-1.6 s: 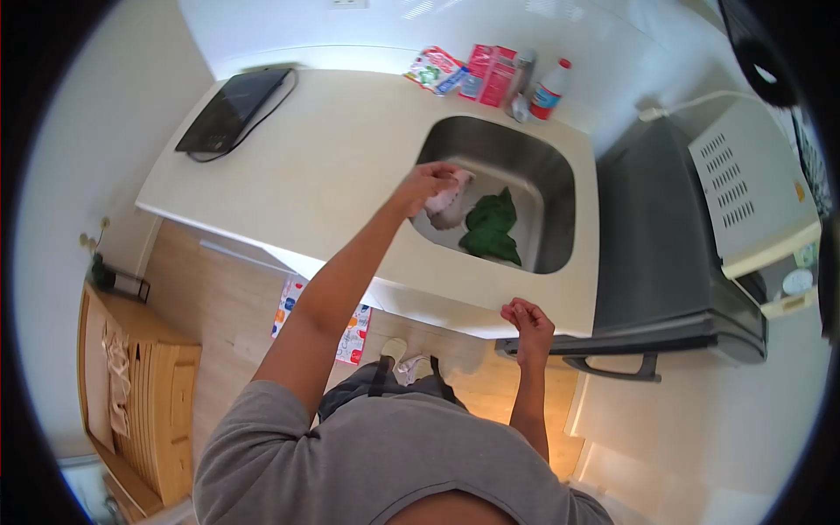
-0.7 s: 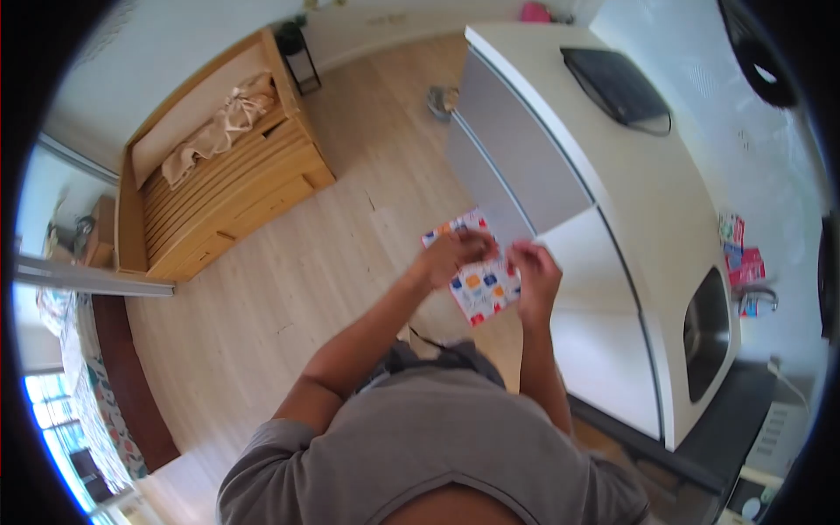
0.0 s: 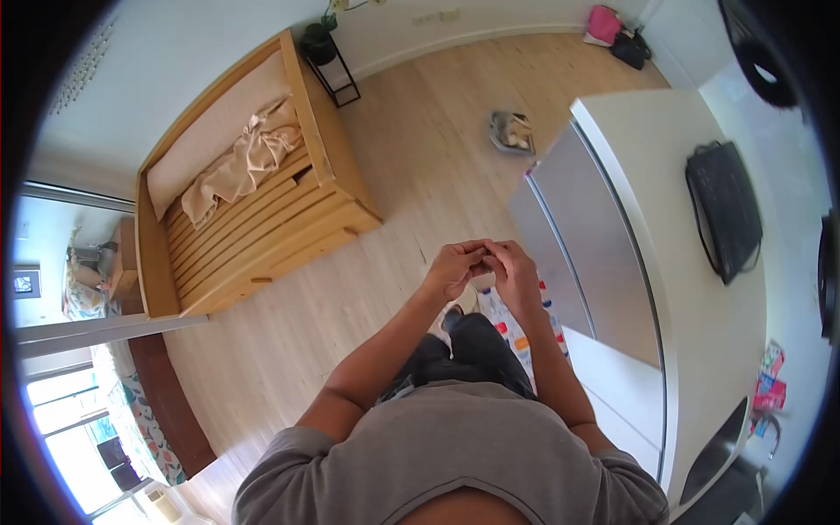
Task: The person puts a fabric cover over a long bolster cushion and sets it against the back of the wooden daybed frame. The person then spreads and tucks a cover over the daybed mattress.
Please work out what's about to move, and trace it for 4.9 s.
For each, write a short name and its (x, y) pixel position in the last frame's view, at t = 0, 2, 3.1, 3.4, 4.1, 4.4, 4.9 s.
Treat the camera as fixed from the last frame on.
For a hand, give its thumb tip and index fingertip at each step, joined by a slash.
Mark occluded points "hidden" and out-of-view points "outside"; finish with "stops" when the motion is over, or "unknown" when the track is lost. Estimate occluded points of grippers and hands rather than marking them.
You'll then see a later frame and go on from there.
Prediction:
peach fabric cover: (244, 160) (244, 160) (244, 160) (239, 164) (221, 201) (222, 204) (172, 198)
left hand: (483, 246)/(493, 242) (506, 94)/(506, 96) (265, 176)/(260, 169) (245, 182)/(246, 178) (219, 223)/(231, 221) (202, 222)/(206, 235) (107, 251)/(113, 252)
right hand: (492, 256)/(489, 244) (515, 117)/(520, 115) (313, 120)/(313, 117) (262, 151)/(268, 137) (247, 214)/(248, 211) (235, 119)/(239, 113) (247, 16)/(253, 12)

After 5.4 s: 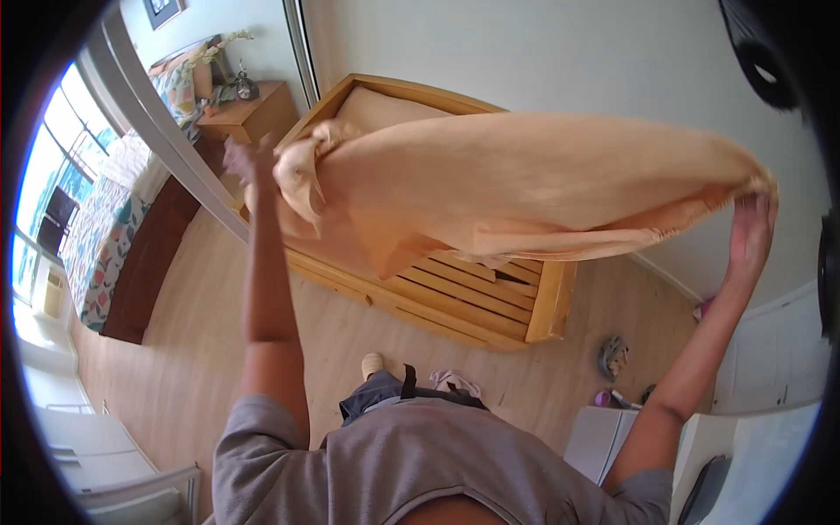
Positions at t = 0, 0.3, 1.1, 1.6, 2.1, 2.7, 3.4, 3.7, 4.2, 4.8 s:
peach fabric cover: (492, 184) (420, 203) (487, 173) (437, 95) (423, 196) (400, 195) (353, 104) (349, 106) (370, 124) (402, 187)
left hand: (270, 133)/(253, 138) (443, 139)/(467, 114) (344, 58)/(338, 57) (256, 89)/(263, 83) (323, 241)/(326, 240) (366, 189)/(367, 191) (179, 124)/(184, 122) (184, 65)/(191, 69) (227, 83)/(231, 82) (392, 134)/(393, 138)
right hand: (759, 188)/(759, 172) outside (763, 109)/(757, 107) (684, 221)/(682, 213) (534, 303)/(531, 301) (513, 309)/(517, 295) (655, 235)/(660, 227) (666, 165)/(670, 167) (661, 198)/(664, 196) (521, 245)/(525, 243)

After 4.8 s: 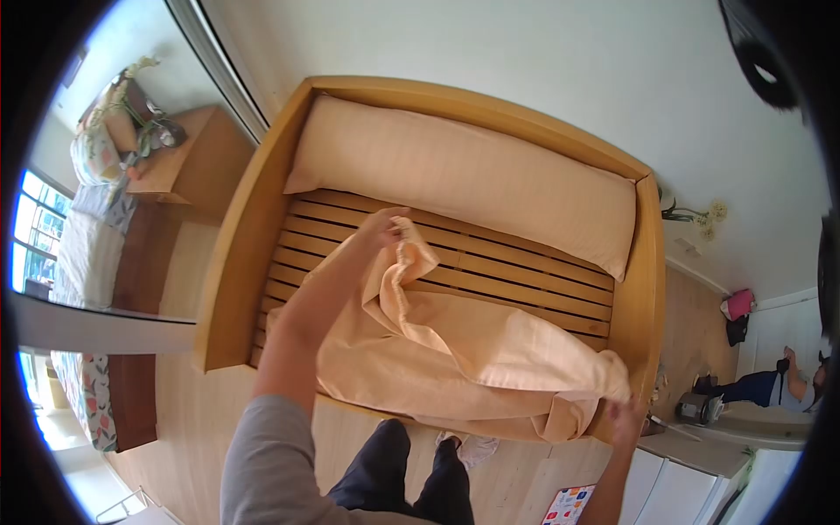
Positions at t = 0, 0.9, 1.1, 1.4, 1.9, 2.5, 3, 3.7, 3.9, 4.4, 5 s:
peach fabric cover: (453, 354) (486, 359) (506, 392) (473, 441) (445, 353) (349, 332) (282, 307) (204, 339) (187, 362) (161, 344) (198, 351)
long peach bolster cushion: (466, 171) (464, 245) (455, 290) (445, 339) (445, 339) (445, 339) (264, 262) (295, 343) (311, 356) (242, 309) (201, 307)
left hand: (403, 209)/(403, 211) (431, 268)/(427, 270) (414, 328)/(412, 329) (185, 338)/(192, 324) (240, 167)/(250, 169) (254, 293)/(253, 295) (235, 323)/(237, 322) (206, 382)/(215, 379) (185, 401)/(196, 395) (172, 396)/(174, 383) (207, 458)/(194, 427)
right hand: (618, 402)/(622, 395) (612, 481)/(614, 476) (678, 479)/(675, 475) (754, 414)/(757, 409) (699, 285)/(703, 280) (333, 232)/(332, 225) (256, 216)/(259, 212) (193, 255)/(206, 263) (210, 268)/(210, 266) (161, 195)/(186, 213) (234, 130)/(231, 172)

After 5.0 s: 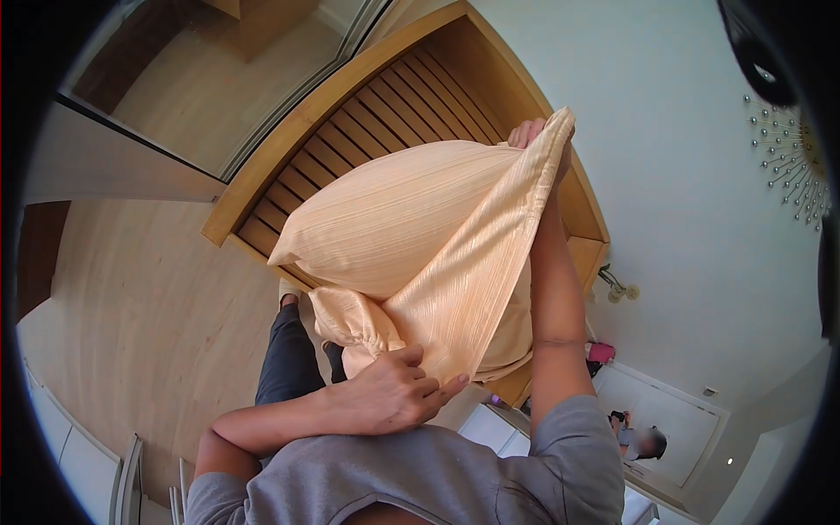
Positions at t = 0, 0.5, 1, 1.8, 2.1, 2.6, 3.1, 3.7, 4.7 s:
peach fabric cover: (459, 295) (568, 332) (673, 418) (536, 287) (455, 263) (412, 237) (370, 255) (401, 273) (378, 248)
long peach bolster cushion: (394, 217) (395, 245) (395, 245) (395, 245) (395, 245) (395, 245) (306, 167) (353, 172) (366, 240)
left hand: (428, 406)/(466, 380) (452, 439)/(475, 410) (729, 360)/(732, 347) (469, 135)/(461, 129) (324, 218)/(320, 228) (259, 229)/(259, 225) (245, 237)/(237, 227) (252, 233)/(263, 245) (213, 257)/(230, 253)
right hand: (573, 127)/(539, 143) (711, 329)/(710, 321) (704, 511)/(700, 512) (404, 294)/(417, 282) (311, 244)/(320, 229) (342, 136)/(354, 123) (355, 155)/(367, 148) (446, 208)/(445, 205) (387, 172)/(412, 173)

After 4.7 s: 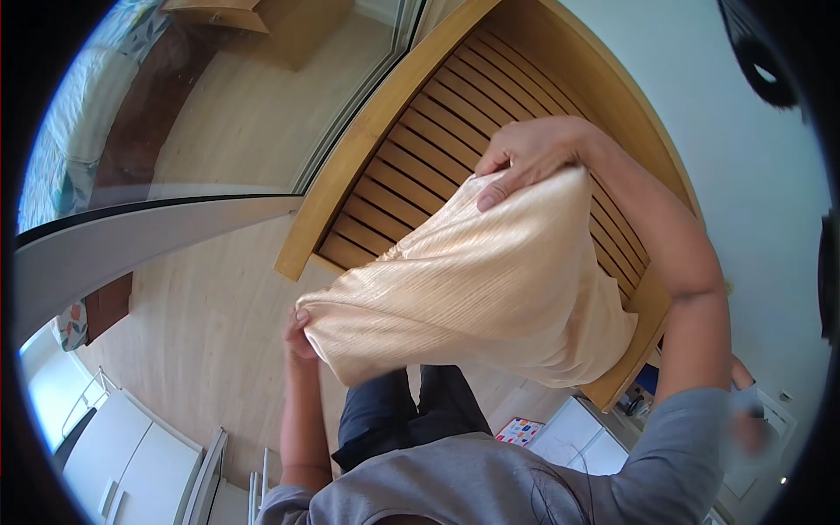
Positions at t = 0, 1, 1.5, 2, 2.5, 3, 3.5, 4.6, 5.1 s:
peach fabric cover: (479, 289) (495, 316) (541, 314) (577, 348) (587, 373) (603, 367) (583, 346) (614, 394) (617, 380)
long peach bolster cushion: (466, 289) (502, 316) (557, 320) (588, 340) (588, 340) (588, 340) (588, 340) (586, 358) (581, 336)
left hand: (296, 300)/(314, 293) (396, 227)/(400, 222) (455, 208)/(457, 197) (623, 362)/(623, 361) (603, 373)/(600, 364) (640, 357)/(648, 357) (632, 369)/(632, 355) (648, 407)/(646, 389) (674, 403)/(671, 390)
right hand: (484, 211)/(511, 202) (559, 296)/(555, 297) (624, 357)/(624, 354) (578, 388)/(586, 373) (616, 403)/(617, 400) (608, 405)/(614, 403) (623, 360)/(629, 358) (586, 451)/(582, 448) (592, 419)/(594, 409)

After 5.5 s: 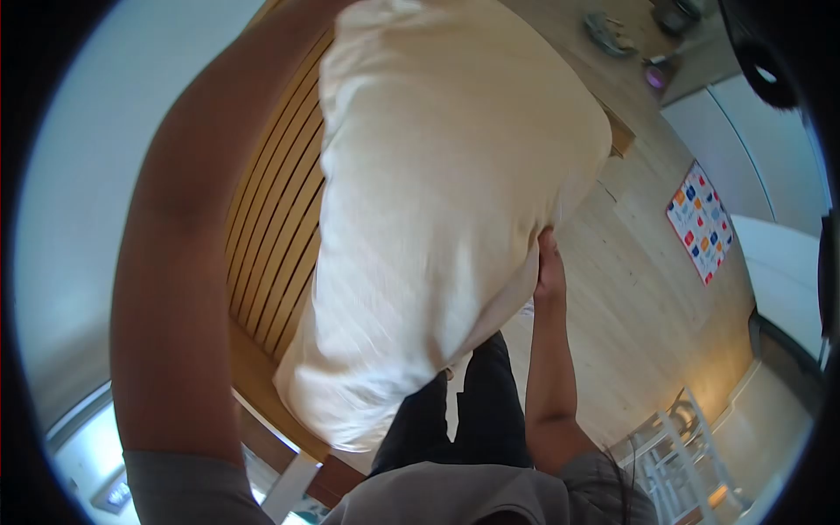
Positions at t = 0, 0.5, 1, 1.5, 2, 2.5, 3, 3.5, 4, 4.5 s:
peach fabric cover: (419, 235) (393, 248) (377, 278) (371, 276) (343, 274) (363, 239) (349, 242) (342, 276) (301, 267) (297, 261)
long peach bolster cushion: (420, 242) (414, 257) (414, 257) (414, 257) (391, 270) (416, 235) (394, 238) (394, 266) (342, 240) (329, 234)

